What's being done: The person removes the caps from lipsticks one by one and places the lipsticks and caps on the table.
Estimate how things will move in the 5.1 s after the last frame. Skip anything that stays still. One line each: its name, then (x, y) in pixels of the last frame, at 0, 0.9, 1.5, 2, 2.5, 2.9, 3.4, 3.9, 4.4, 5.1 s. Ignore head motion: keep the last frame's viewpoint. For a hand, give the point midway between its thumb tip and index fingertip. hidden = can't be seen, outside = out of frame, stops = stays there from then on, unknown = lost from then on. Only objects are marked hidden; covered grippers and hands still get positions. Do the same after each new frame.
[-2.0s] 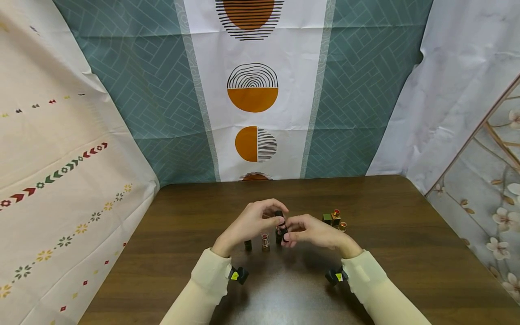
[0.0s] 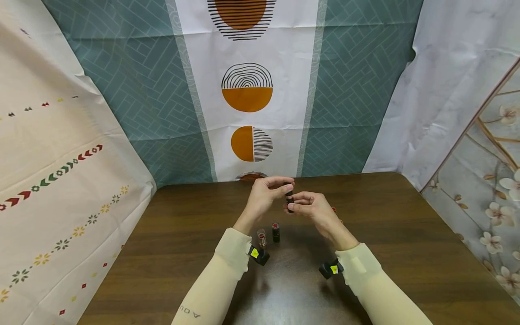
peach lipstick with black base: (290, 204) (292, 202) (303, 195) (310, 195) (313, 197) (312, 199) (312, 200) (308, 206) (309, 210) (309, 212)
black lipstick cap: (288, 191) (281, 179) (288, 188) (296, 198) (301, 202) (302, 203) (303, 208) (302, 212) stops
left hand: (291, 184) (282, 171) (290, 181) (299, 190) (303, 195) (305, 197) (307, 204) (306, 208) (305, 210) (302, 212)
right hand: (286, 202) (288, 205) (299, 198) (306, 197) (309, 198) (310, 200) (310, 202) (307, 208) (306, 211) (307, 216)

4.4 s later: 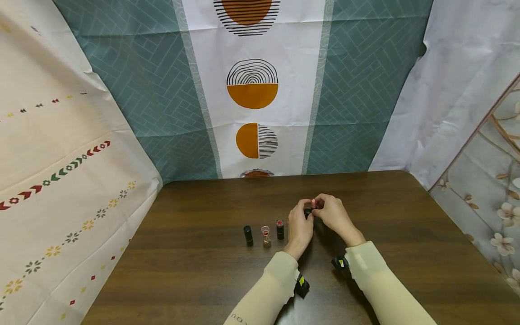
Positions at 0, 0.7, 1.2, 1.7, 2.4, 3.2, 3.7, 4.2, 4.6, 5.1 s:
left hand: (310, 208) (307, 210) (306, 212) (309, 208) (307, 196) (295, 203) (289, 214) (287, 219) (287, 222) (286, 225)
right hand: (311, 209) (311, 214) (311, 215) (312, 208) (313, 194) (301, 201) (296, 212) (294, 215) (292, 220) (290, 222)

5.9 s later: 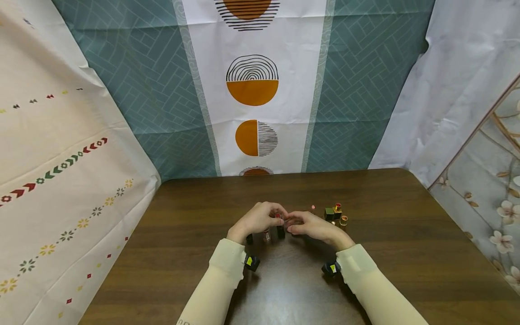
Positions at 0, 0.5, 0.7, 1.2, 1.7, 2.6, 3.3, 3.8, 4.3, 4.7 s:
red lipstick with black base: (281, 233) (283, 225) (284, 218) (288, 206) (291, 205) (290, 206) (291, 206) (292, 206) (300, 197) (306, 196)
dark lipstick cap with pink top: (280, 227) (281, 216) (281, 209) (285, 196) (288, 194) (287, 195) (287, 195) (272, 183) (282, 193) (291, 200)
left hand: (284, 220) (284, 208) (285, 201) (285, 185) (288, 184) (287, 186) (286, 187) (270, 175) (282, 182) (292, 189)
right hand: (283, 224) (280, 222) (280, 217) (283, 203) (286, 203) (286, 204) (286, 206) (288, 210) (298, 199) (303, 198)

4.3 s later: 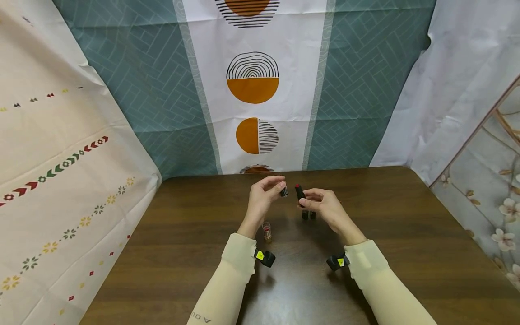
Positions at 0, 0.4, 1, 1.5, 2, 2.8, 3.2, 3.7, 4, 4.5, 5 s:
red lipstick with black base: (301, 195) (307, 195) (312, 200) (315, 205) (316, 211) (317, 217) (317, 221) stops
dark lipstick cap with pink top: (283, 191) (292, 198) (297, 203) (301, 209) (306, 215) (307, 220) (308, 222) stops
left hand: (283, 180) (292, 188) (300, 194) (304, 199) (310, 209) (312, 216) (312, 221) (312, 222) (312, 222) (311, 223) (310, 211)
right hand: (299, 197) (304, 196) (308, 201) (310, 206) (312, 213) (314, 219) (316, 222) (315, 224) (316, 223) (316, 217) (311, 205)

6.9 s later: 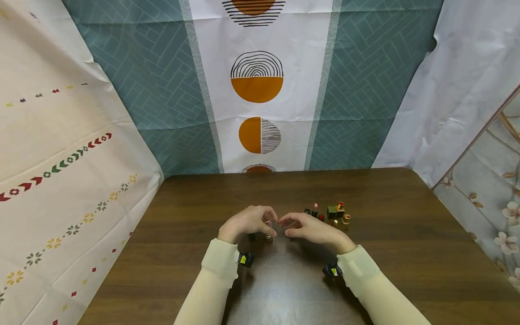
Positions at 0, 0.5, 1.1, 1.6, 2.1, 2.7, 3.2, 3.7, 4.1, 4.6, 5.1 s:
rose-gold lipstick: (270, 238) (269, 236) (276, 232) (280, 217) (282, 212) (282, 211) (284, 208) (288, 207) (294, 201) (297, 195) (298, 200)
clear lipstick cap: (268, 226) (268, 224) (272, 221) (276, 203) (279, 198) (274, 191) (273, 190) (275, 192) (280, 196) (282, 197) (284, 201)
left hand: (274, 229) (271, 231) (274, 219) (279, 198) (282, 192) (275, 183) (273, 181) (276, 184) (281, 188) (284, 189) (288, 196)
right hand: (280, 227) (277, 230) (273, 228) (276, 215) (278, 211) (280, 216) (281, 213) (284, 210) (290, 203) (293, 199) (294, 203)

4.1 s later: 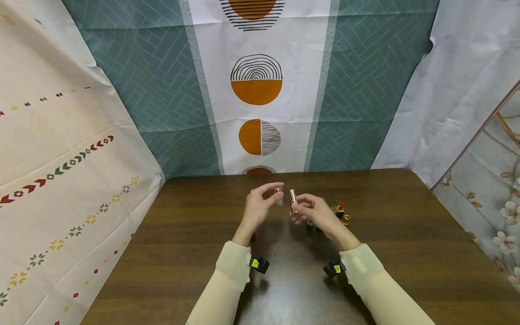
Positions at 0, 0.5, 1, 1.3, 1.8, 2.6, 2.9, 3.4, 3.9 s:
rose-gold lipstick: (294, 201) (297, 196) (298, 201) (297, 205) (296, 206) (293, 210) stops
clear lipstick cap: (279, 197) (282, 198) (284, 201) (286, 206) (287, 210) stops
left hand: (281, 188) (284, 190) (288, 196) (291, 202) (291, 205) (287, 208) (287, 208) (288, 208) (284, 200)
right hand: (290, 203) (293, 200) (294, 204) (295, 207) (295, 207) (294, 212) (294, 214) (291, 212) (287, 199)

